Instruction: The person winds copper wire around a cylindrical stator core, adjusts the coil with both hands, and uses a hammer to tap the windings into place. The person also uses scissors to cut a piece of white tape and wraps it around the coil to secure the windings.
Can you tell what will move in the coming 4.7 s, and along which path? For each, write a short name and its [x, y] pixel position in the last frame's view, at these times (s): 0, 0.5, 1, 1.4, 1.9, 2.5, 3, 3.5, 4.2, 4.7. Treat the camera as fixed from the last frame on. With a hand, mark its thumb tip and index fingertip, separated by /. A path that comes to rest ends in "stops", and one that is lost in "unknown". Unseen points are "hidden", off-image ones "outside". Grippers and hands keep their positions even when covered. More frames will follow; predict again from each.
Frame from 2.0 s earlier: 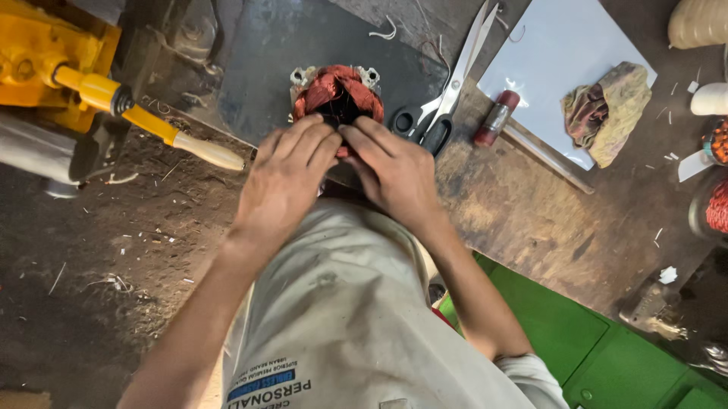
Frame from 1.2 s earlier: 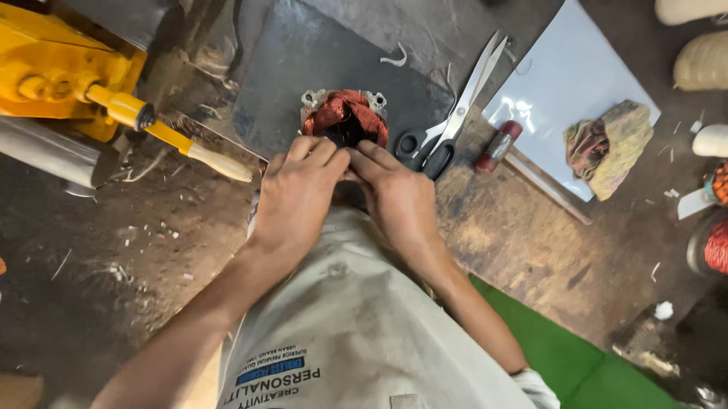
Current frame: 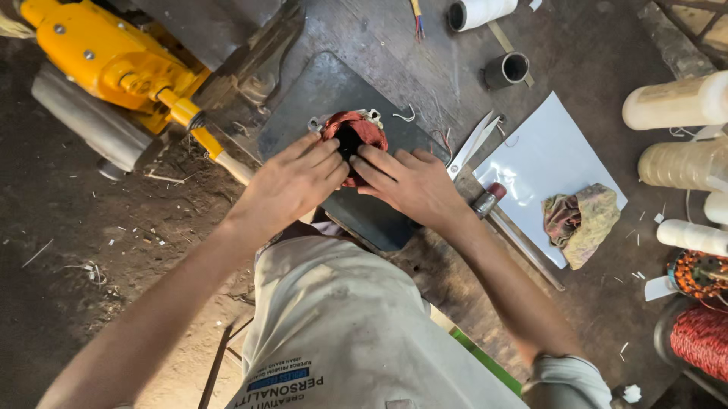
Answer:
stator core with copper windings: [350, 145] [357, 149] [357, 154] [359, 158] [350, 175] [363, 159] [365, 151] [371, 152] stops
left hand: [328, 185]/[340, 164] [351, 193]/[349, 180] [347, 198]/[351, 178] [353, 197]/[357, 176] [310, 176]/[310, 149] [356, 95]/[361, 96] [366, 195]/[362, 165] [372, 194]/[371, 173] [363, 196]/[368, 172] [383, 205]/[368, 172]
right hand: [363, 193]/[358, 160] [364, 194]/[363, 163] [372, 196]/[368, 167] [381, 193]/[366, 171] [346, 151]/[348, 125] [412, 186]/[409, 163] [378, 193]/[374, 156] [394, 192]/[381, 168] [383, 187]/[381, 170] [400, 200]/[391, 164]

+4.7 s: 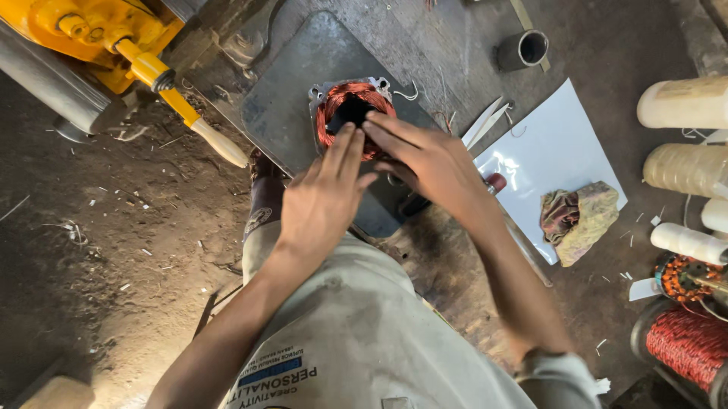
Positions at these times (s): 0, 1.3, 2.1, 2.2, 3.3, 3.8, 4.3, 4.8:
stator core with copper windings: [355, 118] [367, 129] [358, 111] [354, 120] [364, 126] stops
thin copper wire strands: hidden hidden hidden hidden [370, 213] [382, 164] [342, 210] [310, 246]
left hand: [365, 177]/[350, 139] [345, 144]/[347, 108] [309, 189]/[317, 178] [295, 193]/[328, 181] [351, 232]/[339, 211] [359, 159]/[378, 144] [317, 240]/[343, 227] [293, 259]/[289, 241]
right hand: [384, 173]/[377, 132] [416, 158]/[427, 133] [360, 142]/[359, 125] [355, 140]/[353, 138] [368, 225]/[387, 176] [393, 177]/[388, 168] [344, 225]/[333, 206] [314, 248]/[317, 229]

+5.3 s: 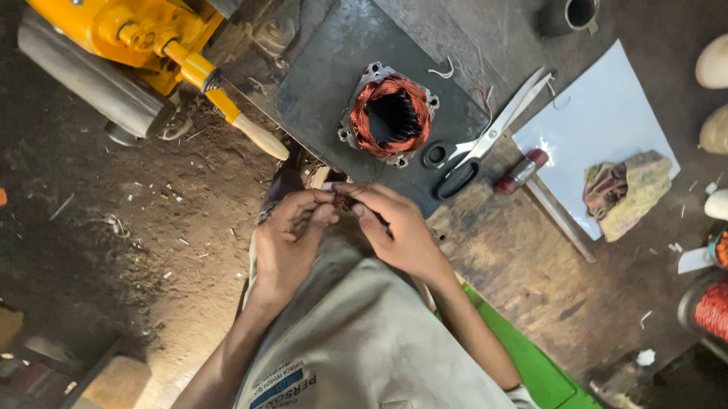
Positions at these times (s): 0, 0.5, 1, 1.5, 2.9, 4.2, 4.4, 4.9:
thin copper wire strands: [342, 202] [335, 184] [347, 190] [342, 178] [374, 166] [393, 208] [389, 205] [393, 202]
left hand: [329, 210]/[328, 195] [312, 175]/[313, 167] [334, 205]/[343, 186] [314, 154]/[319, 148] [364, 159]/[365, 153] [383, 204]/[387, 198] [379, 199]/[383, 194] [379, 195]/[377, 190]
right hand: [356, 209]/[340, 189] [357, 202]/[363, 194] [359, 186]/[364, 179] [353, 200]/[362, 174] [396, 186]/[391, 171] [393, 223]/[399, 216] [391, 224]/[399, 217] [402, 218]/[406, 220]

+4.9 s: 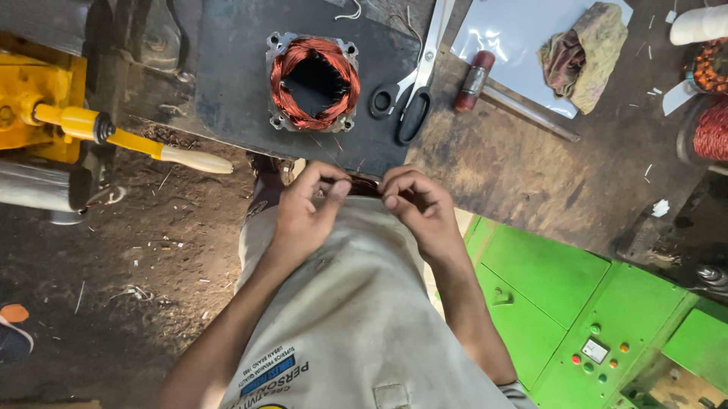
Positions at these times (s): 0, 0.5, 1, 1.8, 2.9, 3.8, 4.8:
thin copper wire strands: [365, 185] [356, 185] [350, 219] [367, 209] [381, 187] [362, 194] [320, 205]
left hand: [348, 184]/[345, 179] [328, 194]/[321, 176] [350, 240]/[336, 216] [350, 227]/[348, 187] [204, 269]/[218, 246] [345, 210]/[346, 197] [271, 251]/[257, 227]
right hand: [380, 200]/[384, 199] [386, 205]/[387, 200] [364, 219]/[361, 205] [384, 216]/[390, 216] [390, 204]/[392, 182] [367, 218]/[368, 207] [351, 210]/[346, 197]

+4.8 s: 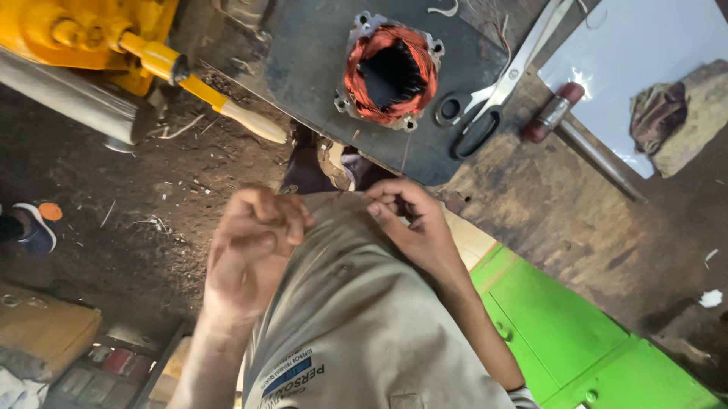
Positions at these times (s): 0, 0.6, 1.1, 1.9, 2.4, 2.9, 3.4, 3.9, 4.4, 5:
thin copper wire strands: [344, 198] [343, 188] [285, 215] [382, 269] [315, 235] [256, 205] [369, 218] [340, 151] [311, 209] [370, 261]
left hand: [282, 232]/[276, 204] [284, 231]/[283, 196] [269, 253]/[229, 197] [339, 232]/[348, 189] [310, 240]/[336, 219] [248, 326]/[269, 307] [276, 178]/[290, 147] [291, 211]/[312, 198] [210, 326]/[212, 321] [362, 236]/[372, 228]
right hand: [372, 210]/[371, 196] [365, 193]/[354, 182] [315, 234]/[303, 213] [355, 387]/[345, 372] [595, 281]/[583, 252] [414, 203]/[392, 203] [716, 357]/[685, 346] [352, 152]/[354, 125] [340, 193]/[340, 176] [388, 278]/[395, 274]

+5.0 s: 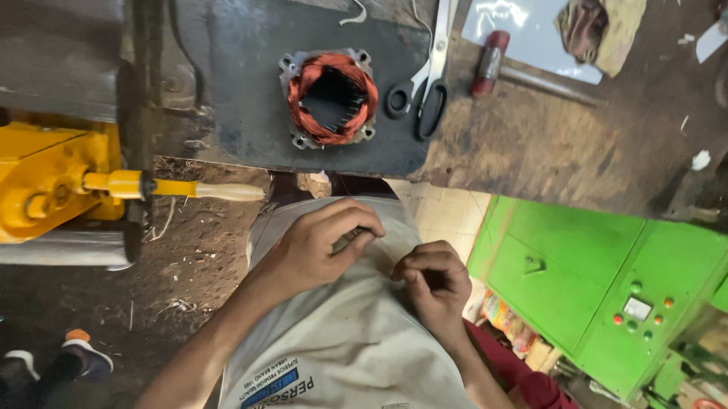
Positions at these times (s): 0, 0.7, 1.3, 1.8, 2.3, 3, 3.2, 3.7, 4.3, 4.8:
stator core with copper windings: [331, 99] [331, 99] [331, 99] [331, 99] [331, 99] [331, 99] [331, 99] [331, 99] [317, 110] [300, 119]
thin copper wire strands: [387, 259] [414, 248] [422, 222] [402, 164] [407, 158] [418, 187] [336, 189] [313, 170] [312, 166] [273, 166]
left hand: [370, 240]/[375, 230] [384, 244]/[385, 233] [391, 240]/[391, 225] [380, 195]/[388, 175] [374, 150]/[387, 132] [474, 340]/[515, 342] [335, 269]/[346, 250] [290, 158]/[270, 146] [298, 160]/[284, 158] [269, 174]/[256, 168]
right hand: [409, 267]/[414, 261] [410, 270]/[423, 264] [453, 227]/[458, 225] [405, 153]/[415, 129] [440, 190]/[446, 176] [467, 191]/[467, 180] [368, 179]/[351, 159] [342, 174]/[324, 164] [354, 163]/[324, 157] [281, 164]/[269, 158]

